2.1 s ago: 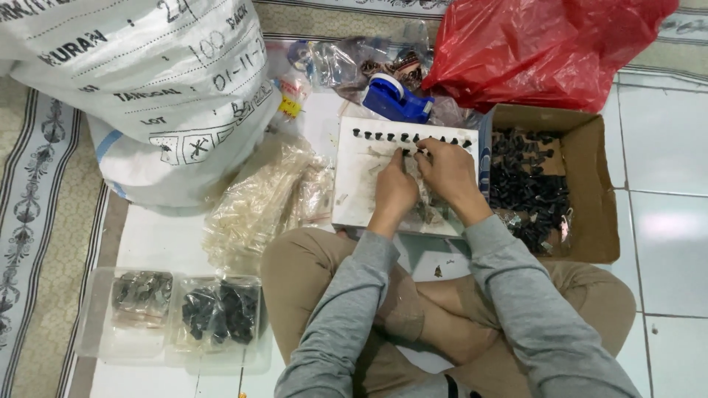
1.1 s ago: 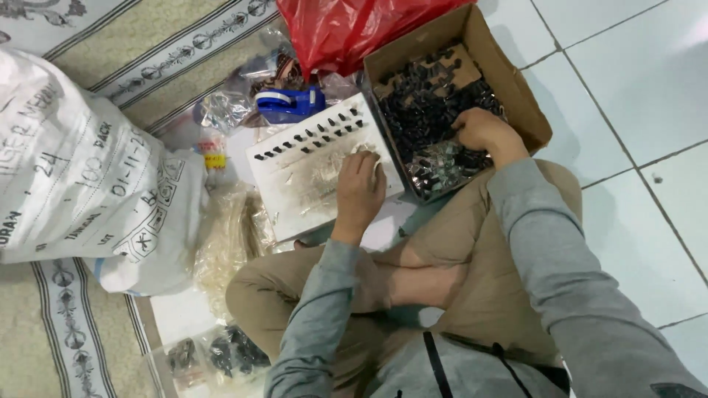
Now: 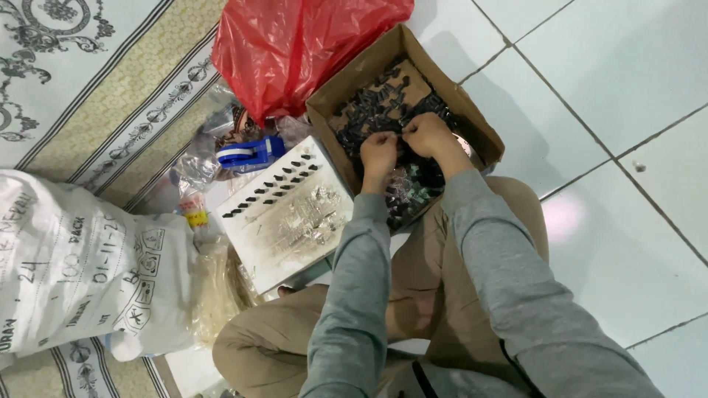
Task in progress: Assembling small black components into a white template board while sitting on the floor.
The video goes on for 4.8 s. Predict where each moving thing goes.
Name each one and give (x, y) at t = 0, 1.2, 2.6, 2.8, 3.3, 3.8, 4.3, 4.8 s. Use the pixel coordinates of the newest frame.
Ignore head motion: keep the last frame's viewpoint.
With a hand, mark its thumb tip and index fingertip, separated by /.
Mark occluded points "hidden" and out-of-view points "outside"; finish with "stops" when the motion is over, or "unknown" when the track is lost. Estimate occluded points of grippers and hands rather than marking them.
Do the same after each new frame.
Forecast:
small black component: (400, 133) (375, 137) (280, 219) (279, 225) (280, 222) (277, 226) (285, 221) (288, 222)
left hand: (393, 136)/(393, 135) (377, 139)/(380, 137) (283, 221)/(287, 213) (281, 223)/(285, 215) (283, 219)/(286, 211) (279, 223)/(279, 215) (285, 219)/(288, 212) (291, 221)/(292, 214)
right hand: (406, 136)/(405, 133) (417, 117)/(417, 123) (292, 210)/(293, 212) (288, 215)/(290, 221) (291, 217)/(286, 216) (294, 217)/(290, 220) (298, 214)/(295, 213) (300, 212)/(299, 214)

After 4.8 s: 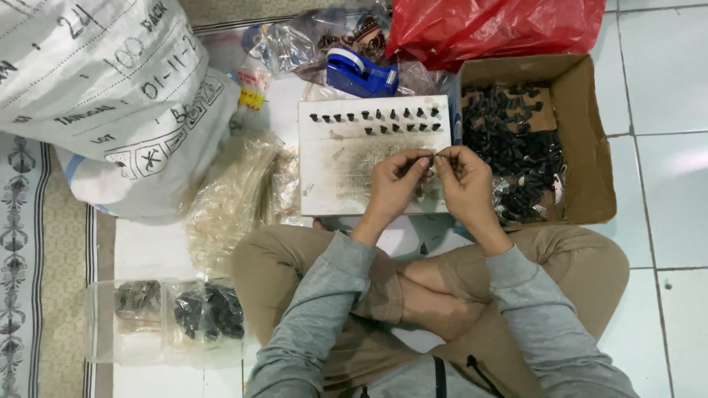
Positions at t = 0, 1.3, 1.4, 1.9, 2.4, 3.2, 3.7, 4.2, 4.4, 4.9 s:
small black component: (433, 159) (347, 129) (346, 127) (348, 126) stops
left hand: (424, 159)/(428, 154) (341, 156)/(330, 133) (340, 152)/(331, 132) (343, 150)/(337, 129) (343, 150)/(337, 128) (357, 199)/(360, 177) (385, 256)/(391, 240) (398, 267)/(401, 252) (402, 264)/(403, 252) (425, 314)/(401, 313)
right hand: (441, 157)/(436, 159) (354, 125)/(354, 122) (354, 125)/(353, 121) (353, 126)/(352, 123) (354, 130)/(352, 122) (392, 239)/(397, 241) (393, 263)/(397, 259) (406, 263)/(409, 256) (424, 264)/(429, 260) (448, 329)/(458, 322)

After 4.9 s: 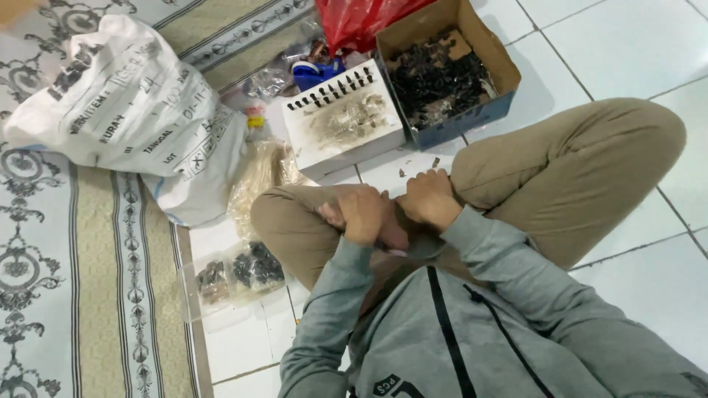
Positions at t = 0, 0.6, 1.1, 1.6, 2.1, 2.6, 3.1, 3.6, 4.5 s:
small black component: hidden hidden hidden hidden hidden (413, 71) (355, 128) (351, 137) (353, 130)
left hand: (385, 194)/(371, 202) (357, 209)/(359, 218) (391, 169)/(388, 170) (395, 160)/(393, 158) (390, 157)/(389, 158) (379, 149)/(378, 151) (349, 128)/(346, 120) (341, 140)/(340, 132) (346, 127)/(347, 125)
right hand: (401, 194)/(416, 195) (385, 185)/(392, 186) (418, 70)/(420, 61) (418, 68)/(419, 64) (421, 79)/(419, 76) (414, 72)/(413, 70) (363, 131)/(359, 127) (358, 136)/(359, 140) (363, 129)/(362, 132)

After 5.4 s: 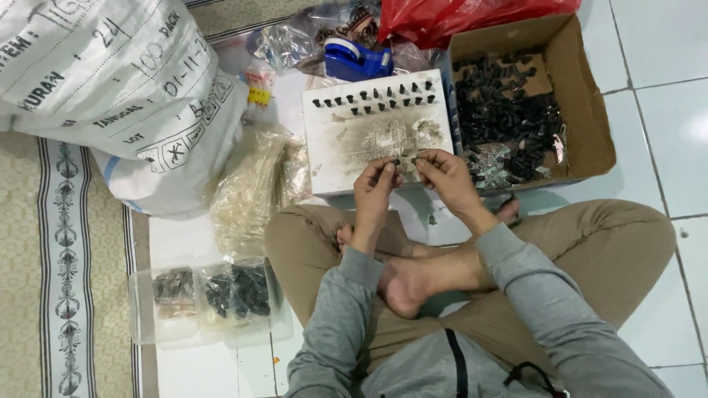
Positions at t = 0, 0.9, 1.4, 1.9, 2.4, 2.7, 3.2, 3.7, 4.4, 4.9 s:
small black component: (396, 163) (405, 170) (404, 162) (348, 115) (331, 116) (332, 115) hidden hidden hidden hidden
left hand: (391, 166)/(394, 159) (398, 170)/(400, 164) (395, 164)/(398, 159) (330, 146)/(316, 128) (339, 144)/(323, 123) (342, 142)/(327, 123) (353, 142)/(341, 129) (364, 146)/(362, 151) (353, 170)/(353, 185) (360, 185)/(358, 199)
right hand: (417, 162)/(416, 159) (408, 169)/(406, 170) (411, 161)/(406, 161) (351, 116)/(352, 111) (340, 114)/(340, 111) (341, 115)/(340, 111) (351, 116)/(353, 112) (460, 181)/(461, 177) (456, 187)/(456, 182) (458, 202)/(459, 188)

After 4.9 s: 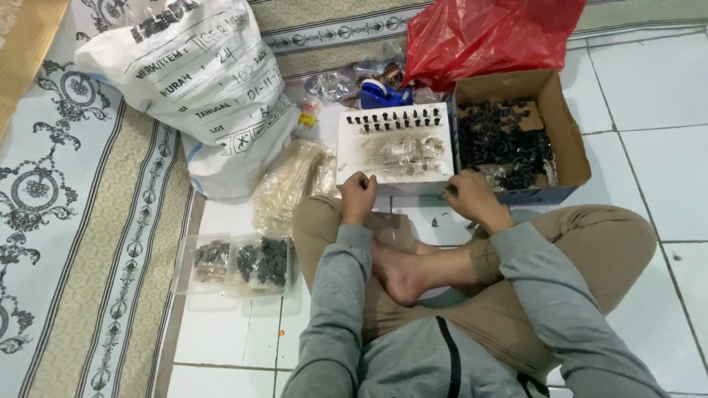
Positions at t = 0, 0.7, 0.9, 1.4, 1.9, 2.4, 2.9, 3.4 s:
small black component: hidden hidden hidden hidden hidden (518, 132) (474, 137) (421, 142)
left hand: (371, 178)/(368, 189) (463, 168)/(463, 163) (494, 155)/(495, 149) (520, 130)/(524, 116) (522, 131)/(520, 133) (515, 135)/(516, 135) (497, 145)/(498, 143) (418, 141)/(423, 144)
right hand: (447, 194)/(450, 185) (492, 172)/(494, 168) (520, 167)/(524, 163) (531, 147)/(529, 143) (530, 137)/(531, 138) (523, 135)/(521, 136) (510, 150)/(510, 156) (478, 126)/(476, 133)

